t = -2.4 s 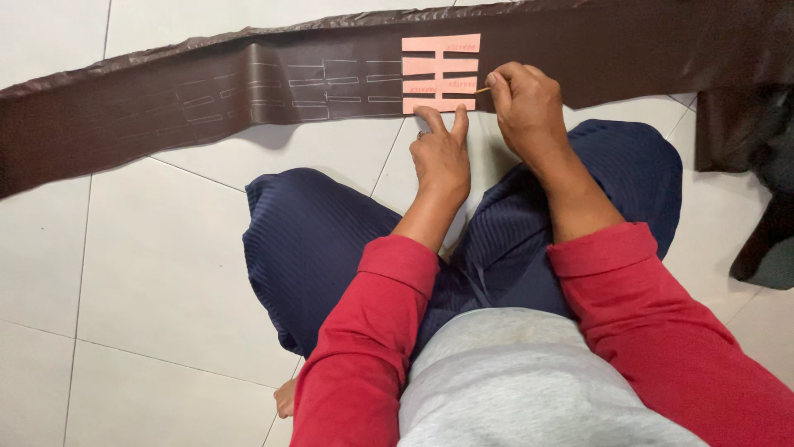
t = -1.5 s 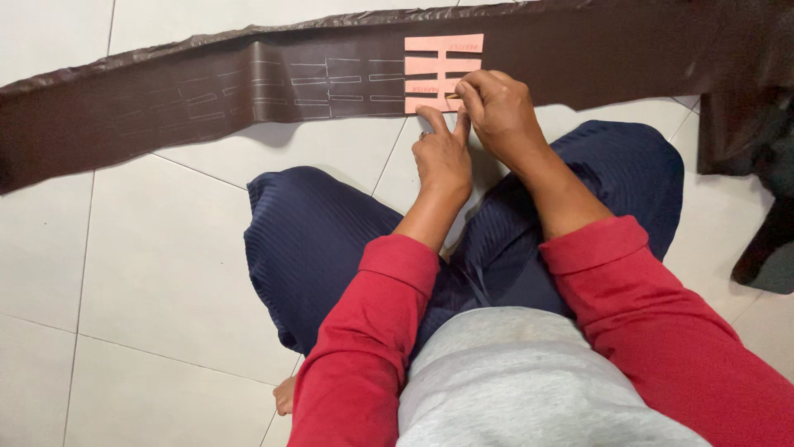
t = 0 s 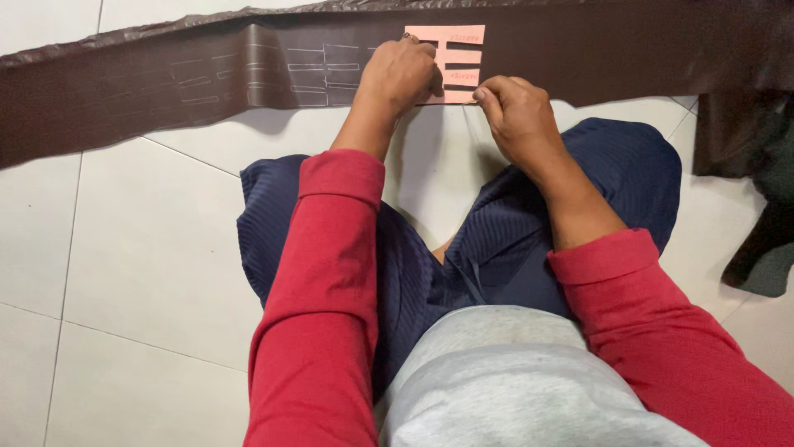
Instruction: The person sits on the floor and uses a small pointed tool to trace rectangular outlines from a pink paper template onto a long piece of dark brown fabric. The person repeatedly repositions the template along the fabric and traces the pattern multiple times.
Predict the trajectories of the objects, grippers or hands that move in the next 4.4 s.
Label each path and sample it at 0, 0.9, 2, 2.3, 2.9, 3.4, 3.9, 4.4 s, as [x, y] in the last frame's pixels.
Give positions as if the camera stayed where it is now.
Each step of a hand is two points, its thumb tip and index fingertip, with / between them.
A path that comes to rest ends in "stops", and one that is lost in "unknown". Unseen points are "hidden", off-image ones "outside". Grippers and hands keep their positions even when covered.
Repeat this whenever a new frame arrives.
pink slotted paper template: [444, 63] [444, 60] [438, 69] [471, 48] [431, 69] [413, 63] [421, 63] [422, 64]
thin pointed tracing tool: [474, 101] [416, 105] hidden hidden hidden hidden hidden hidden
long dark brown fabric strip: [372, 60] [372, 60] [395, 55] [399, 54] [364, 54] stops
left hand: [429, 88]/[435, 90] [421, 87]/[427, 87] [391, 101]/[359, 45] [352, 95]/[325, 52] [349, 90]/[301, 49] [444, 146]/[410, 93] [452, 153]/[410, 103] [451, 153]/[409, 105]
right hand: [479, 90]/[482, 91] [424, 103]/[427, 101] [455, 74]/[480, 34] [504, 23]/[514, 4] [468, 38]/[474, 29] [445, 29]/[453, 19] [455, 32]/[460, 23] [452, 31]/[461, 23]

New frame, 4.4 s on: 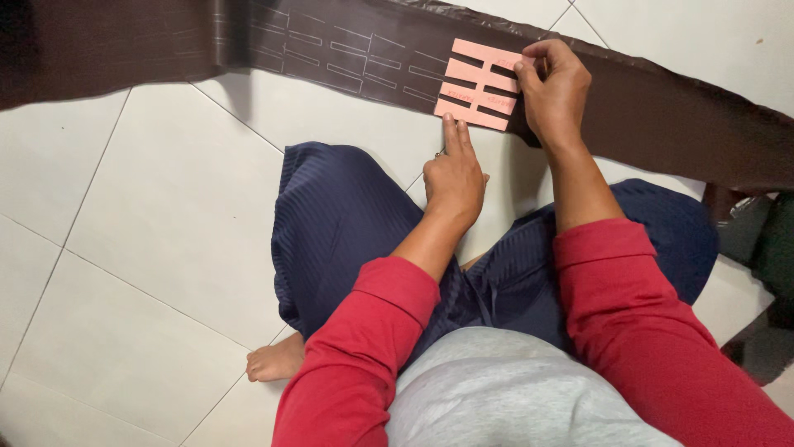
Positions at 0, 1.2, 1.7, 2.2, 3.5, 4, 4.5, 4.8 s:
thin pointed tracing tool: hidden hidden hidden hidden hidden [520, 67] [451, 99] [445, 103]
left hand: [485, 176]/[457, 120] [481, 179]/[456, 123] [482, 179]/[457, 123] [480, 179]/[459, 117] [480, 177]/[485, 118] [467, 167]/[485, 114] [478, 169]/[473, 153] [477, 171]/[474, 158]
right hand: [519, 62]/[529, 56] [520, 62]/[531, 54] [521, 62]/[531, 55] [519, 63]/[530, 55] [518, 64]/[530, 56] [556, 26]/[532, 41] [464, 97]/[462, 93] [460, 101]/[458, 97]

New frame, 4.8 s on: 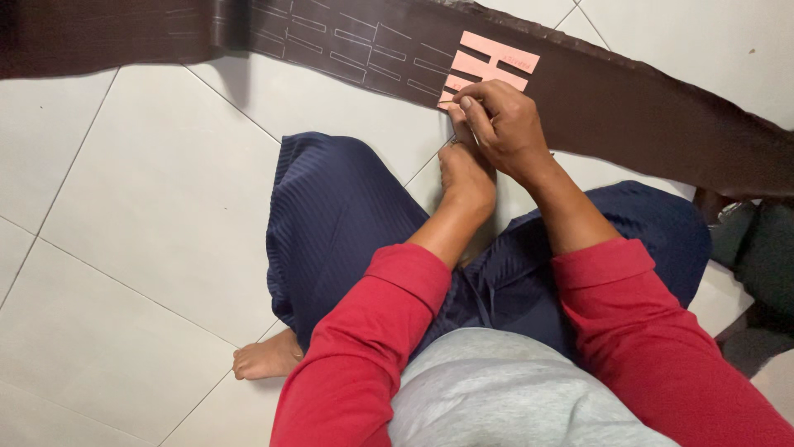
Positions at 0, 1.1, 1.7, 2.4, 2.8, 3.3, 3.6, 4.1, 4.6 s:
pink slotted paper template: [489, 73] [479, 79] [481, 74] [477, 76] [477, 81] stops
thin pointed tracing tool: [450, 101] [478, 97] [452, 87] [465, 81] [485, 79] [460, 72] [468, 59] stops
left hand: [475, 172]/[472, 159] [467, 168]/[481, 114] [467, 183]/[465, 157] [466, 168]/[477, 117] stops
right hand: [466, 100]/[463, 95] [488, 85]/[488, 86] [467, 84]/[465, 84] [478, 78]/[478, 79] [495, 68]/[496, 69] [476, 70]/[472, 70] [484, 62]/[479, 62] [475, 63]/[472, 63] [477, 63]/[475, 59]

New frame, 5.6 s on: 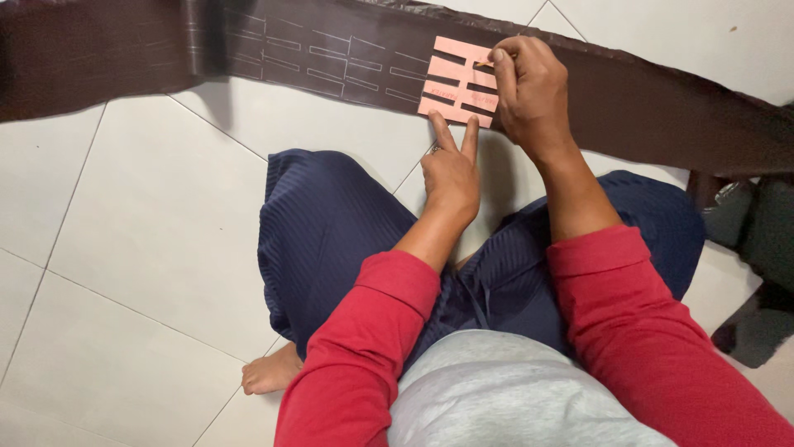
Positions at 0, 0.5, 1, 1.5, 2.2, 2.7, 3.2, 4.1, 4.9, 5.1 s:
thin pointed tracing tool: [485, 62] [499, 72] [516, 79] [511, 88] [486, 82] [484, 91] [506, 94] [499, 107] [467, 109] [475, 110]
right hand: [501, 50]/[499, 55] [517, 62]/[512, 67] [534, 70]/[529, 74] [523, 79]/[523, 84] [501, 75]/[500, 75] [497, 87]/[496, 89] [520, 83]/[517, 87] [508, 94]/[509, 97] [477, 105]/[477, 103] [485, 105]/[486, 105]

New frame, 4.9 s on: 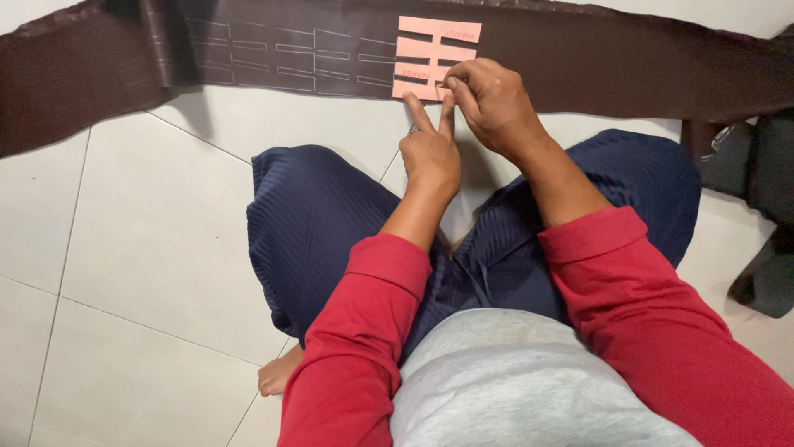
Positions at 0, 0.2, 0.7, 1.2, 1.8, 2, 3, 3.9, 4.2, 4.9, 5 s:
pink slotted paper template: [435, 58] [435, 58] [435, 58] [435, 58] [447, 53] [451, 51] [449, 53] [436, 60] [526, 56] [482, 72] [478, 73]
thin pointed tracing tool: [443, 86] [451, 85] [474, 87] [475, 101] [413, 104] [415, 100] [472, 99] hidden hidden hidden hidden
long dark brown fabric strip: [382, 50] [382, 50] [382, 50] [382, 50] [382, 50] [382, 50] [382, 50] [379, 44] [420, 49] [429, 57] [427, 59]
left hand: [437, 154]/[441, 90] [438, 157]/[440, 90] [438, 149]/[440, 89] [435, 140]/[442, 87] [424, 79]/[425, 74] [428, 82]/[426, 74] [427, 80]/[430, 78] [395, 88]/[355, 24] [386, 87]/[344, 30] [355, 92]/[314, 36] [354, 95]/[312, 38]
right hand: [452, 80]/[452, 79] [460, 79]/[462, 79] [485, 77]/[484, 77] [484, 88]/[483, 90] [436, 117]/[428, 108] [435, 117]/[427, 107] [487, 93]/[481, 88] [459, 65]/[486, 25] [565, 50]/[585, 26] [517, 57]/[530, 37] [514, 55]/[525, 37]

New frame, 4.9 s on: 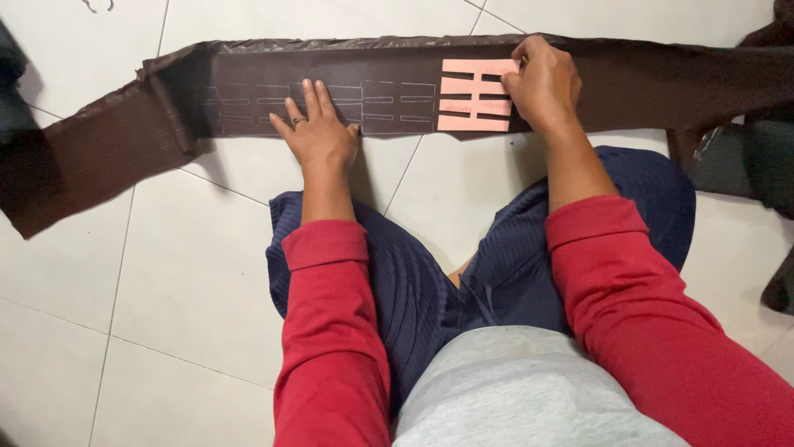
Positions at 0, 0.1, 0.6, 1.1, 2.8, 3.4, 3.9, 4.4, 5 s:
pink slotted paper template: [476, 94] [472, 95] [470, 98] [467, 99] [359, 117] [359, 114] [394, 109] [462, 100] [511, 88]
long dark brown fabric strip: [409, 89] [408, 91] [408, 91] [406, 93] [442, 104] [442, 98] [456, 98] [403, 90] [418, 87]
left hand: [358, 126]/[317, 80] [357, 129]/[316, 82] [359, 131]/[315, 83] [354, 131]/[311, 84] [372, 143]/[361, 95] [371, 139]/[359, 92] [405, 131]/[394, 83] [278, 103]/[221, 91] [298, 99]/[245, 93]
right hand: [509, 77]/[519, 57] [505, 75]/[514, 57] [504, 76]/[513, 61] [526, 67]/[535, 49] outside [595, 196]/[601, 164] unknown

